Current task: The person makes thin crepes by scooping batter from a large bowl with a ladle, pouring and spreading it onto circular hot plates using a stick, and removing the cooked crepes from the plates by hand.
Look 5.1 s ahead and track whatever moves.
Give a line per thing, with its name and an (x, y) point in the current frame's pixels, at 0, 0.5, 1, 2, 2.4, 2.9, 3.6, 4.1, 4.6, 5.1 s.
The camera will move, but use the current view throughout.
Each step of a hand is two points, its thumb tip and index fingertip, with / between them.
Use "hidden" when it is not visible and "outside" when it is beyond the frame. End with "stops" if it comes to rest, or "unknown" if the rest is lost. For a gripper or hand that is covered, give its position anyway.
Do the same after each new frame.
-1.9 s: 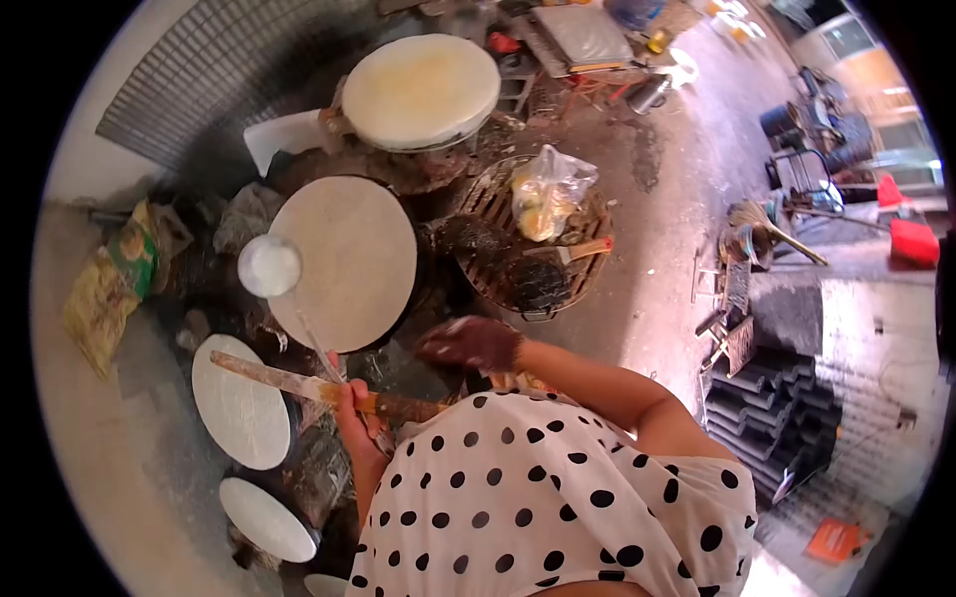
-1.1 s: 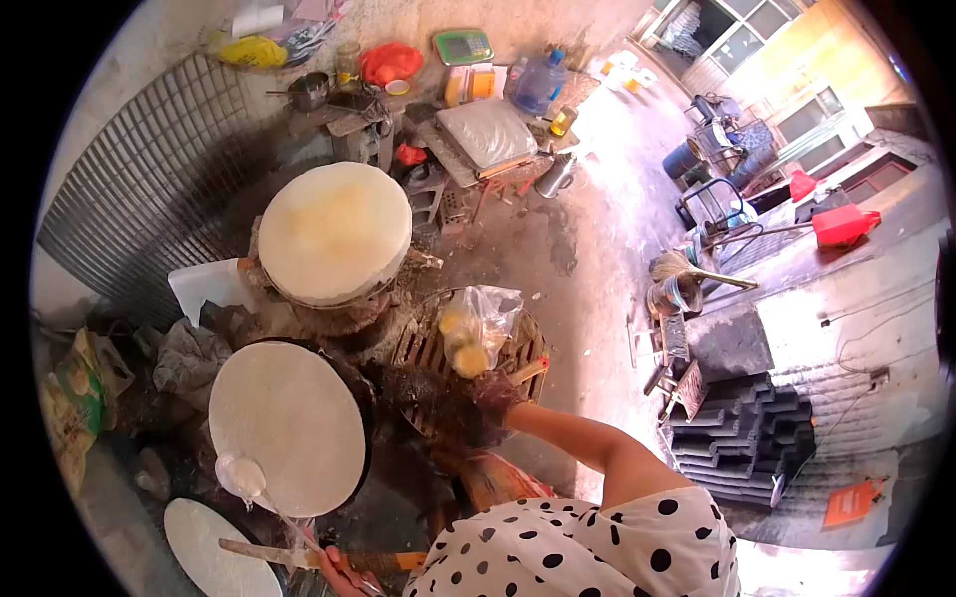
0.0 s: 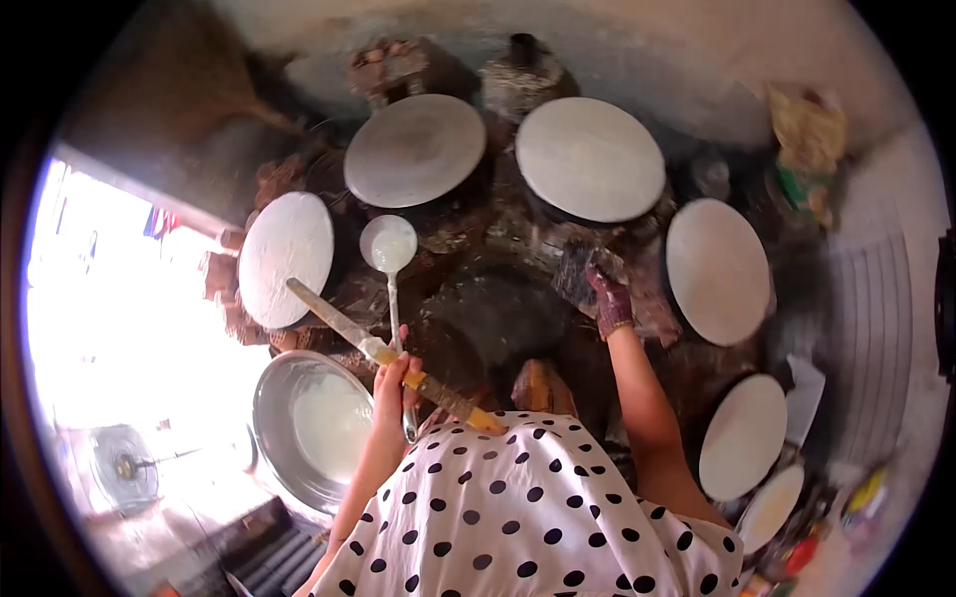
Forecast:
metal ladle: (393, 301) (327, 289) (310, 296) (305, 309) (305, 360) (410, 373) (509, 489) (333, 492) (306, 409) (317, 414)
long flat spreading stick with yellow handle: (385, 355) (350, 339) (334, 330) (323, 340) (320, 394) (398, 417) (482, 514) (395, 467) (346, 418) (352, 434)
dark greasy wiping cloth: (584, 276) (484, 131) (453, 100) (472, 128) (399, 223) (566, 439) (654, 573) hidden hidden hidden
left hand: (400, 355)/(402, 332) (345, 326)/(345, 313) (329, 322)/(328, 317) (317, 332)/(318, 324) (320, 385)/(321, 370) (398, 410)/(406, 389) (496, 520)/(500, 495) (338, 507)/(343, 500) (310, 423)/(314, 425) (323, 430)/(326, 426)
right hand: (594, 267)/(590, 267) (467, 160)/(483, 136) (458, 113)/(458, 101) (508, 129)/(493, 127) (411, 237)/(422, 218) (560, 418)/(568, 416) (583, 537)/(584, 527) (414, 495)/(417, 486) (353, 428)/(354, 421) (357, 444)/(359, 434)

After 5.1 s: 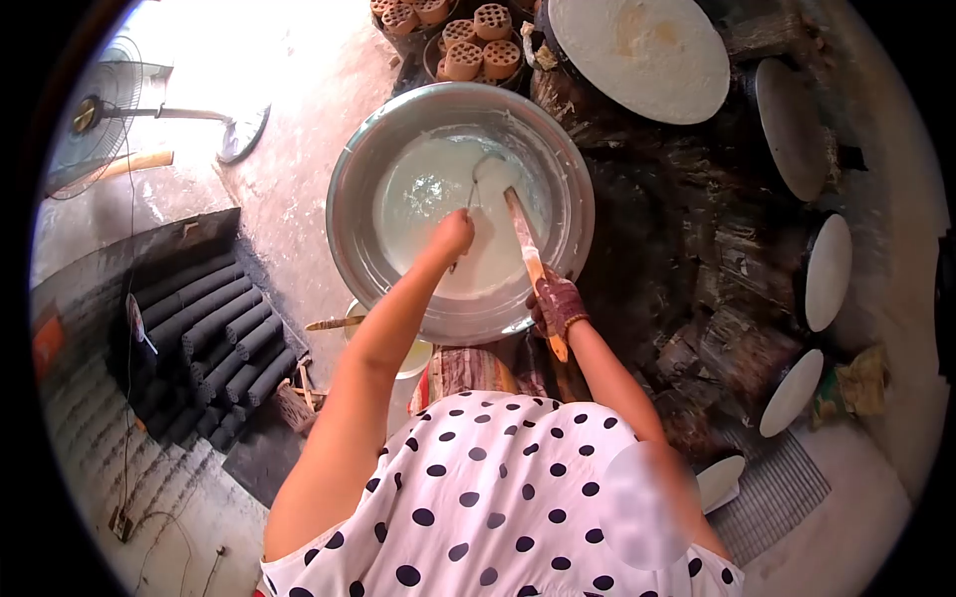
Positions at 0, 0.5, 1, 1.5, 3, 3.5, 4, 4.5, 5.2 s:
metal ladle: (474, 194) (481, 316) (400, 403) (660, 234) (846, 87) (802, 115) (801, 129) (790, 132) (789, 140)
long flat spreading stick with yellow handle: (533, 266) (540, 318) (548, 294) (698, 269) (825, 191) (819, 172) (824, 154) (807, 135) (809, 138)
left hand: (468, 219)/(469, 216) (487, 364)/(493, 331) (400, 437)/(416, 408) (647, 286)/(650, 260) (835, 115)/(833, 96) (800, 137)/(792, 127) (801, 158)/(791, 145) (790, 161)/(781, 148) (789, 170)/(780, 156)
right hand: (539, 286)/(537, 269) (581, 367)/(571, 335) (614, 338)/(610, 314) (703, 325)/(719, 304) (813, 205)/(812, 204) (810, 190)/(806, 190) (819, 180)/(816, 176) (810, 175)/(807, 169) (812, 174)/(810, 169)

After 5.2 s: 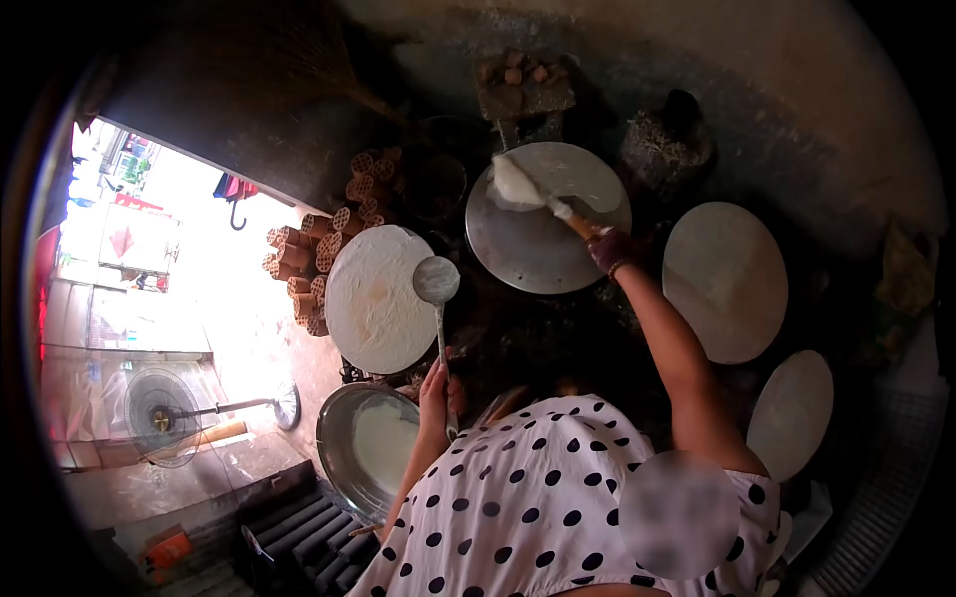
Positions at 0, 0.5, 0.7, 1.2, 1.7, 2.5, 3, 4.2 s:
metal ladle: (441, 328) (437, 335) (439, 340) (444, 360) (440, 377) (408, 430) (420, 418) (482, 364)
long flat spreading stick with yellow handle: (559, 209) (550, 228) (548, 211) (552, 243) (627, 237) (518, 300) (559, 302) (565, 248)
left hand: (440, 367)/(446, 348) (440, 374)/(445, 356) (443, 380)/(448, 362) (452, 396)/(456, 378) (446, 414)/(451, 396) (413, 465)/(420, 448) (422, 455)/(432, 437) (475, 410)/(484, 390)
right hand: (589, 242)/(594, 230) (596, 244)/(592, 231) (598, 227)/(603, 224) (608, 239)/(600, 230) (648, 278)/(641, 268) (518, 327)/(517, 339) (567, 332)/(566, 346) (590, 282)/(590, 271)

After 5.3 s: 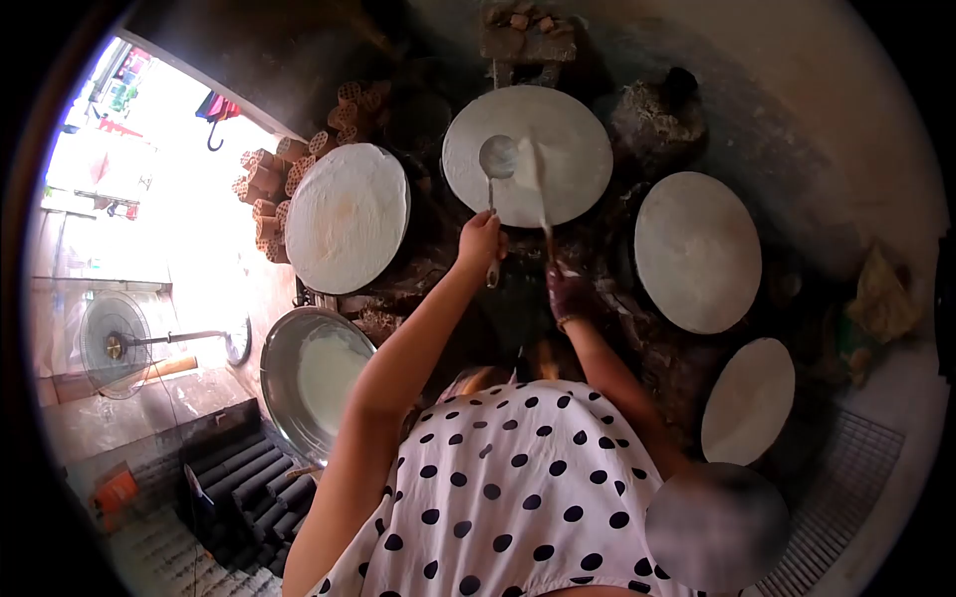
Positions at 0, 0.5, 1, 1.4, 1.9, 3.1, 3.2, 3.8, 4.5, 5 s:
metal ladle: (491, 197) (418, 265) (308, 393) (273, 380) (279, 375) (325, 444) (333, 453) (467, 572) (191, 466) (148, 200)
long flat spreading stick with yellow handle: (544, 212) (558, 215) (517, 211) (347, 116) (318, 152) hidden hidden outside (456, 466) (201, 215)
thin round crepe with browned center: (347, 218) (347, 218) (347, 218) (347, 218) (329, 222) outside outside outside outside hidden
left hand: (494, 215)/(501, 213) (405, 288)/(424, 278) (316, 427)/(323, 410) (283, 414)/(288, 395) (286, 410)/(291, 394) (298, 445)/(318, 450) (301, 448)/(321, 456) (417, 578)/(445, 578) (191, 473)/(196, 473) (148, 214)/(150, 222)
right hand: (555, 266)/(558, 260) (552, 267)/(559, 261) (519, 236)/(536, 226) (377, 142)/(395, 136) (342, 152)/(347, 140) outside outside outside (469, 538)/(471, 529) (225, 283)/(216, 241)

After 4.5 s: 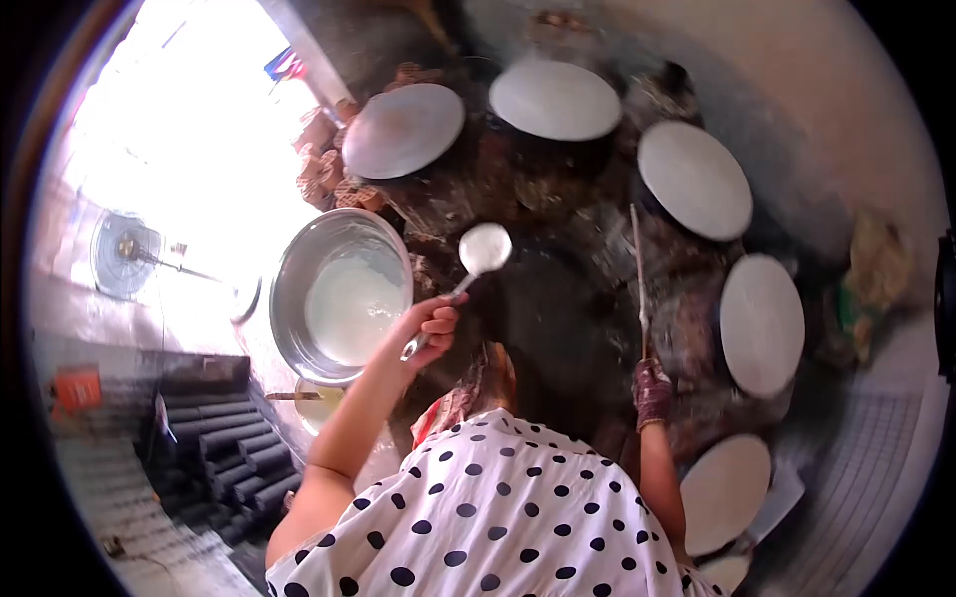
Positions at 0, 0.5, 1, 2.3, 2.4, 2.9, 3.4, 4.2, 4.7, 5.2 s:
metal ladle: (460, 287) (429, 93) (422, 83) (330, 198) (332, 200) (325, 180) (320, 181) (327, 198) (338, 219) (337, 235)
long flat spreading stick with yellow handle: (642, 306) (508, 128) (489, 118) (441, 113) (425, 110) (423, 111) (437, 101) (414, 117) (422, 128) (469, 126)
left hand: (446, 299)/(462, 296) (424, 101)/(422, 108) (415, 101)/(416, 101) (338, 223)/(340, 219) (338, 224)/(342, 219) (329, 214)/(333, 208) (328, 210)/(332, 202) (338, 220)/(340, 216) (352, 238)/(353, 234) (346, 256)/(350, 250)
right hand: (645, 365)/(642, 363) (544, 170)/(545, 146) (515, 146)/(516, 133) (455, 135)/(460, 131) (444, 131)/(448, 128) (450, 124)/(450, 118) (460, 115)/(461, 109) (457, 115)/(448, 107) (463, 114)/(451, 108) (501, 139)/(490, 127)

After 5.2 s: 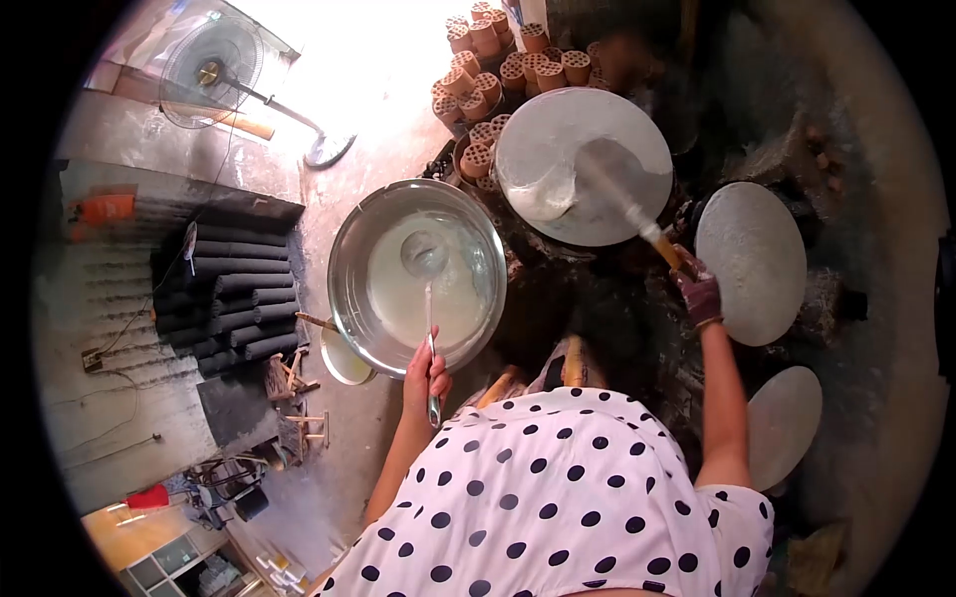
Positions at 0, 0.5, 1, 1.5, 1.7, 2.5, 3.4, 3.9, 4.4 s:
metal ladle: (429, 309) (377, 342) (364, 343) (395, 323) (417, 313) (471, 278) (452, 300) (456, 295) (514, 227)
long flat spreading stick with yellow handle: (645, 227) (558, 231) (579, 248) (615, 253) (582, 255) (661, 203) (616, 191) (604, 211) (627, 246)
left hand: (426, 346)/(436, 330) (373, 377)/(384, 360) (358, 378)/(370, 362) (388, 364)/(402, 346) (408, 355)/(422, 335) (456, 329)/(472, 310) (436, 347)/(452, 328) (445, 345)/(459, 326) (510, 256)/(519, 245)
right hand: (667, 269)/(666, 248) (536, 268)/(532, 272) (567, 297)/(562, 305) (608, 303)/(606, 310) (586, 294)/(582, 302) (666, 242)/(658, 253) (622, 241)/(627, 234) (627, 256)/(629, 243) (637, 294)/(640, 277)

